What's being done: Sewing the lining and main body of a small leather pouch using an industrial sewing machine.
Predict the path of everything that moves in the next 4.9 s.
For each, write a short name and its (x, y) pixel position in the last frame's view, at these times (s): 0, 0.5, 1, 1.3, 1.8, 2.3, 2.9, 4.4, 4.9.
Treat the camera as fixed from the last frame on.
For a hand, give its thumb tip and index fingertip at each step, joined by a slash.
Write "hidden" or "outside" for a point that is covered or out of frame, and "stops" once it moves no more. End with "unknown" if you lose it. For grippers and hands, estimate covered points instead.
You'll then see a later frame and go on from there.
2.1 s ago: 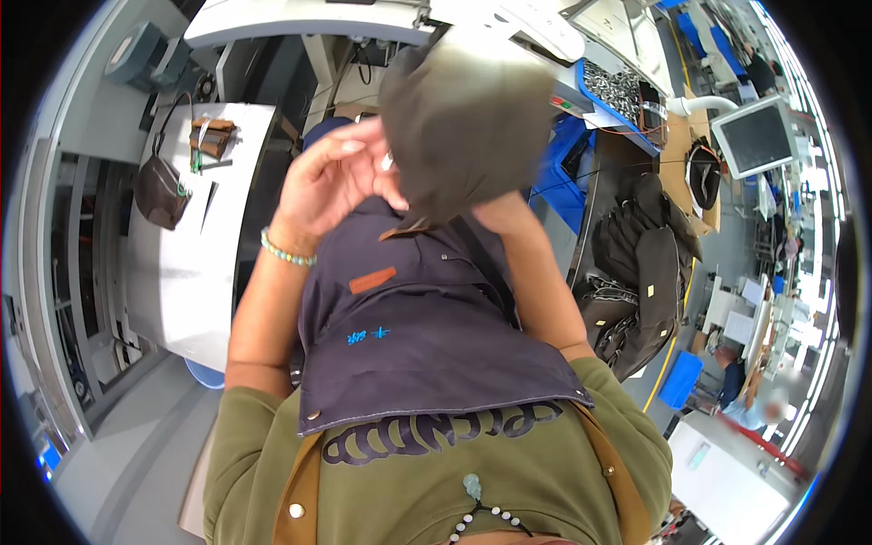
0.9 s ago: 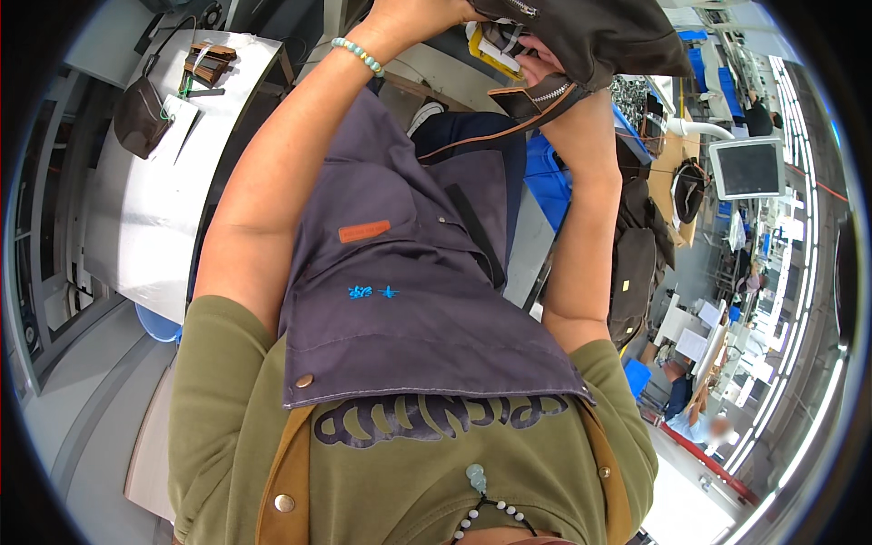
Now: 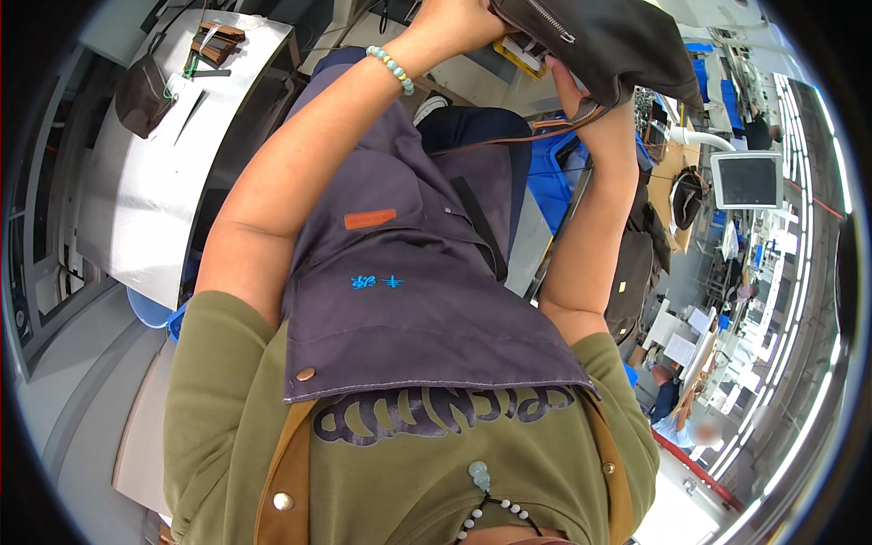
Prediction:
dark brown leather pouch: (606, 48) (583, 51) (514, 69) (510, 57) (512, 56) (511, 56) (514, 58) (480, 66) (477, 71)
left hand: (525, 21)/(494, 13) (508, 18)/(498, 12) (498, 36)/(509, 19) (470, 95)/(483, 82) (494, 88)/(512, 68) (498, 87)/(509, 76) (510, 73)/(532, 44) outside/(479, 3) outside/(478, 6)
right hand: (556, 66)/(561, 53) (540, 91)/(540, 75) (580, 108)/(581, 92) (491, 121)/(499, 100) (566, 58)/(573, 48) (564, 32)/(574, 16) (560, 23)/(556, 14) (544, 48)/(532, 34) unknown

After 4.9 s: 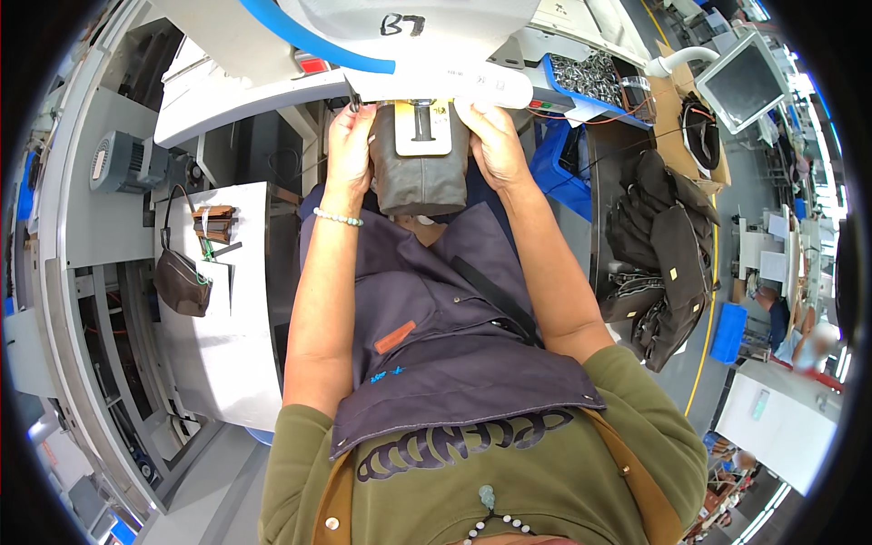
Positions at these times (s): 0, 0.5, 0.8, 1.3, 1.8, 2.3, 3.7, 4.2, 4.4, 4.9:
dark brown leather pouch: (421, 163) (422, 160) (425, 167) (447, 171) (516, 80) (516, 78) (419, 194) (421, 162) (425, 162) (425, 153)
left hand: (367, 103)/(381, 99) (358, 131)/(383, 132) (378, 165)/(395, 159) (314, 193)/(369, 233) (410, 109)/(359, 107) (399, 97)/(356, 94) (402, 215)/(396, 189) (427, 208)/(426, 178) (435, 208)/(429, 178) (432, 193)/(429, 173)

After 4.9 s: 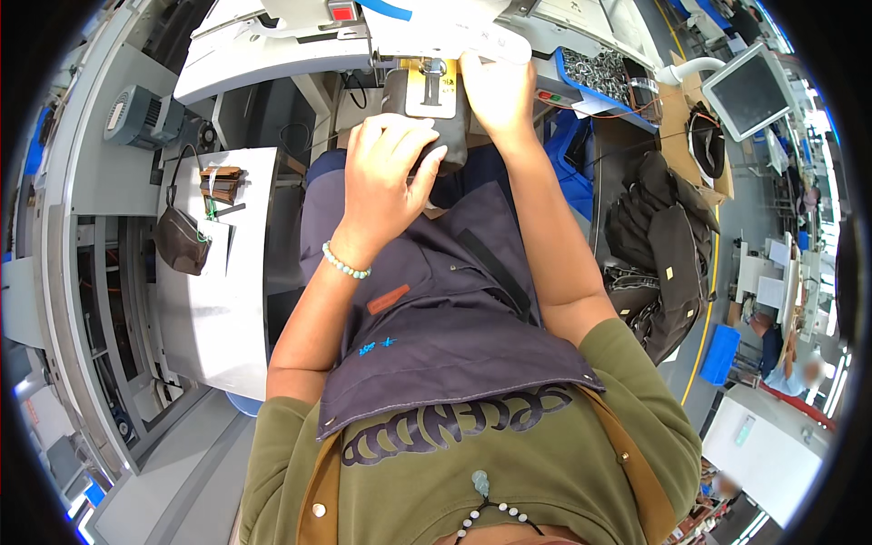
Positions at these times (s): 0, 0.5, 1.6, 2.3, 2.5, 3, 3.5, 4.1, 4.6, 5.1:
left hand: (436, 155)/(434, 134) (460, 132)/(450, 101) (448, 149)/(432, 106) (463, 160)/(435, 105) (471, 161)/(436, 102) (473, 156)/(436, 90) (448, 158)/(446, 106) (443, 146)/(445, 103) (445, 148)/(437, 99) (464, 139)/(457, 94)
right hand: (464, 53)/(465, 39) (453, 64)/(447, 48) (437, 88)/(439, 63) (443, 73)/(440, 63) (452, 65)/(448, 54) (437, 75)/(438, 71) (436, 70)/(438, 70) stops

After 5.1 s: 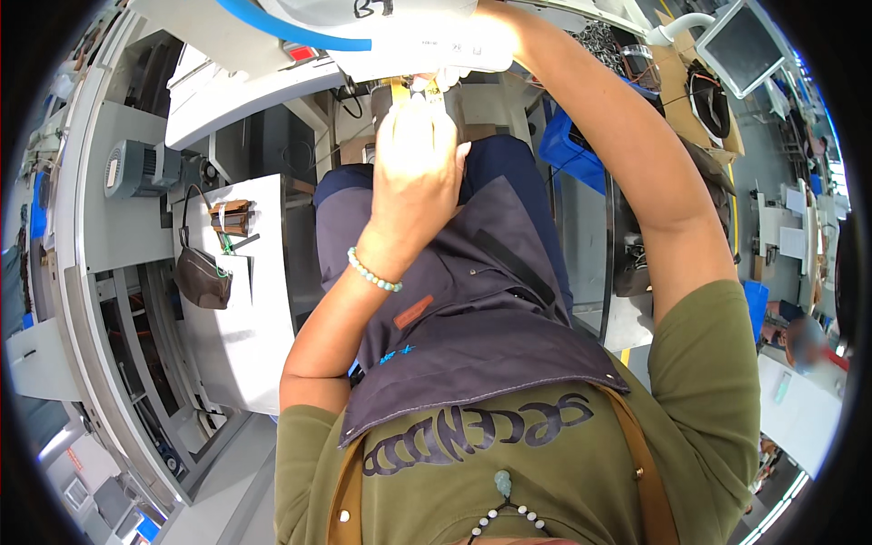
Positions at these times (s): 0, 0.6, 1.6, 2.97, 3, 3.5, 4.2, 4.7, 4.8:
dark brown leather pouch: (420, 116) (424, 125) (426, 121) (436, 135) (436, 135) (433, 141) (429, 139) stops
left hand: (462, 146)/(445, 101) (453, 141)/(437, 109) (458, 143)/(439, 104) (445, 144)/(426, 126) (445, 145)/(425, 127) (439, 146)/(422, 125) (444, 147)/(428, 125) (448, 148)/(433, 122) (450, 150)/(434, 121)
right hand: (418, 70)/(424, 71) (420, 77)/(424, 76) (447, 61)/(436, 47) (429, 88)/(408, 71) (425, 94)/(403, 79) (431, 85)/(422, 74) (428, 88)/(411, 78) stops

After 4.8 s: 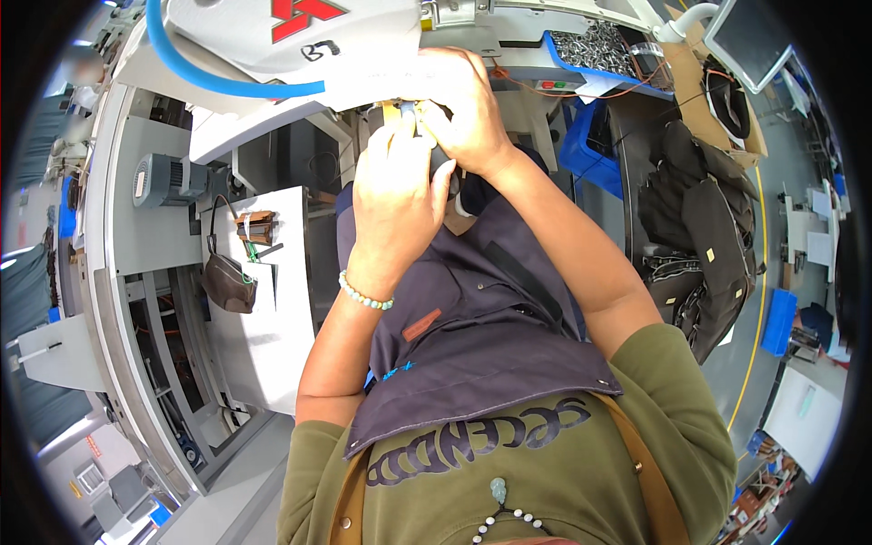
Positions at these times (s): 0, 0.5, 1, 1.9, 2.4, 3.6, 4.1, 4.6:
dark brown leather pouch: (428, 150) (427, 146) (427, 142) (417, 140) (418, 135) (416, 141) (405, 136) (403, 134)
left hand: (445, 166)/(427, 139) (445, 162)/(429, 135) (446, 163)/(427, 137) (427, 185)/(407, 165) (393, 180)/(376, 166) (452, 174)/(444, 134) (459, 190)/(453, 151) (461, 191)/(454, 159)
right hand: (425, 103)/(407, 94) (428, 101)/(406, 87) (428, 104)/(411, 91) (431, 89)/(405, 72) (426, 78)/(409, 65) (521, 47)/(497, 44) (430, 93)/(410, 87) (433, 92)/(413, 88)

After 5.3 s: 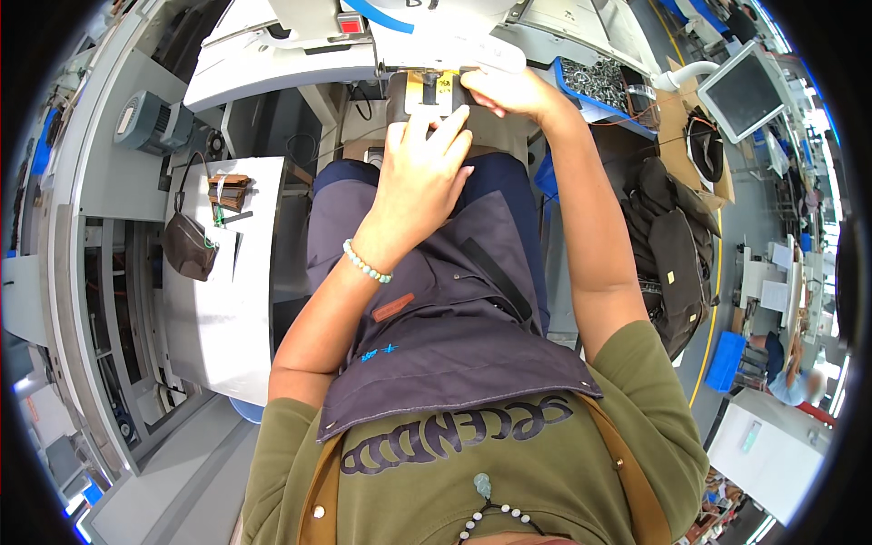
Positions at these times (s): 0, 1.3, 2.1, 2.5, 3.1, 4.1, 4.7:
dark brown leather pouch: (425, 116) (430, 127) (433, 145) (414, 232) (407, 216) (420, 188) (408, 201)
thread snips on orange cord: (508, 82) (508, 82) (508, 82) (508, 82) (491, 78) (405, 149) (492, 114)
left hand: (465, 172)/(466, 141) (378, 90)/(373, 77) (401, 80)/(399, 86) (396, 221)/(385, 222) (382, 220)/(381, 214) (406, 177)/(399, 180) (393, 211)/(397, 205)
right hand: (458, 79)/(478, 99) (483, 84)/(474, 73) (478, 83)/(473, 92) (468, 154)/(458, 158) (487, 79)/(493, 66) (396, 157)/(394, 143) (462, 115)/(462, 105)

